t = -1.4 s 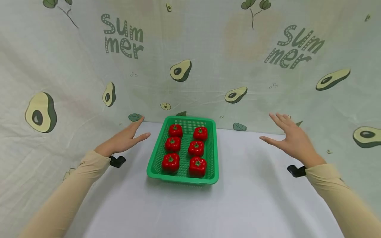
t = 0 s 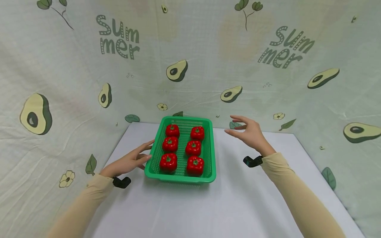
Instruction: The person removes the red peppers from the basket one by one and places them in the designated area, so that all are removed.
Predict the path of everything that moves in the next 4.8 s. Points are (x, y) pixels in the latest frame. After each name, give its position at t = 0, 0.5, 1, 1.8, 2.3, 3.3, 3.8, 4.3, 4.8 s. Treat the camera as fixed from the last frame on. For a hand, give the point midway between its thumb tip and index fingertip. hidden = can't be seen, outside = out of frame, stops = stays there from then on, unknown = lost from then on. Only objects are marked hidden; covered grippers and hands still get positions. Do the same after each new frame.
red bell pepper: (193, 148) (193, 148) (193, 148) (193, 148) (193, 148) (193, 148) (193, 148) (193, 147) (196, 140)
right hand: (230, 124) (216, 123) (206, 131) (196, 139) (193, 143) (190, 147) (190, 147) (189, 146) (192, 136)

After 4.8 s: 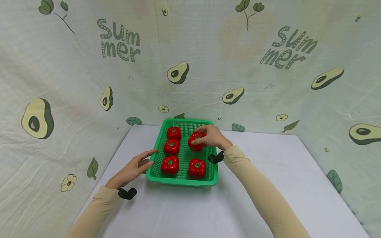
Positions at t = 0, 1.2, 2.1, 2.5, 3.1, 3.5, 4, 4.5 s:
red bell pepper: (197, 142) (219, 122) (228, 131) (228, 135) (228, 139) stops
right hand: (194, 138) (218, 116) (228, 125) (229, 129) (228, 134) (227, 134) stops

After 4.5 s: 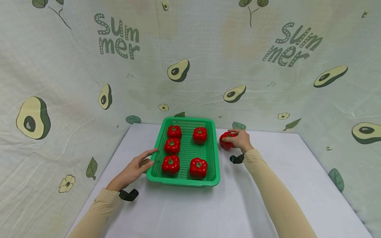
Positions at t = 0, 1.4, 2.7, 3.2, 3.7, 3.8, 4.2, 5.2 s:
right hand: (228, 135) (231, 128) (203, 145) (198, 154) (197, 160) (196, 161) (195, 164) (195, 169)

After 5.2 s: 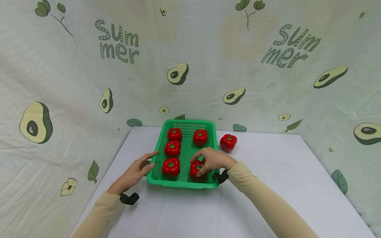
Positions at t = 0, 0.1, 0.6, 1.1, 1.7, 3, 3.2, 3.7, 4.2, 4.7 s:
red bell pepper: (199, 171) (199, 171) (199, 170) (198, 167) (199, 157) (220, 137) (224, 134) (233, 131) (244, 129) (250, 133)
right hand: (195, 171) (195, 171) (195, 172) (194, 167) (195, 155) (219, 133) (222, 130) (232, 125) (245, 124) (250, 128)

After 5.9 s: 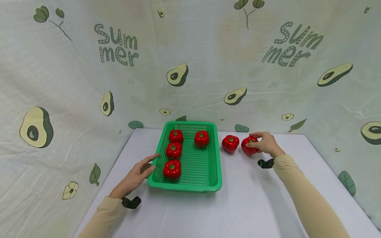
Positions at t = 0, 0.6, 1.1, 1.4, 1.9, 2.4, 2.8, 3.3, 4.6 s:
right hand: (251, 141) (251, 141) (251, 141) (251, 141) (251, 141) (251, 140) (253, 139) (255, 133) (216, 115)

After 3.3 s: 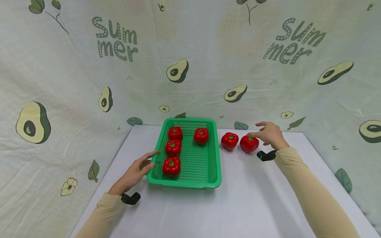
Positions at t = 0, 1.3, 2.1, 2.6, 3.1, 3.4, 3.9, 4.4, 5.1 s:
right hand: (255, 131) (216, 113) (207, 117) (201, 121) (198, 126) (197, 128) (195, 131) stops

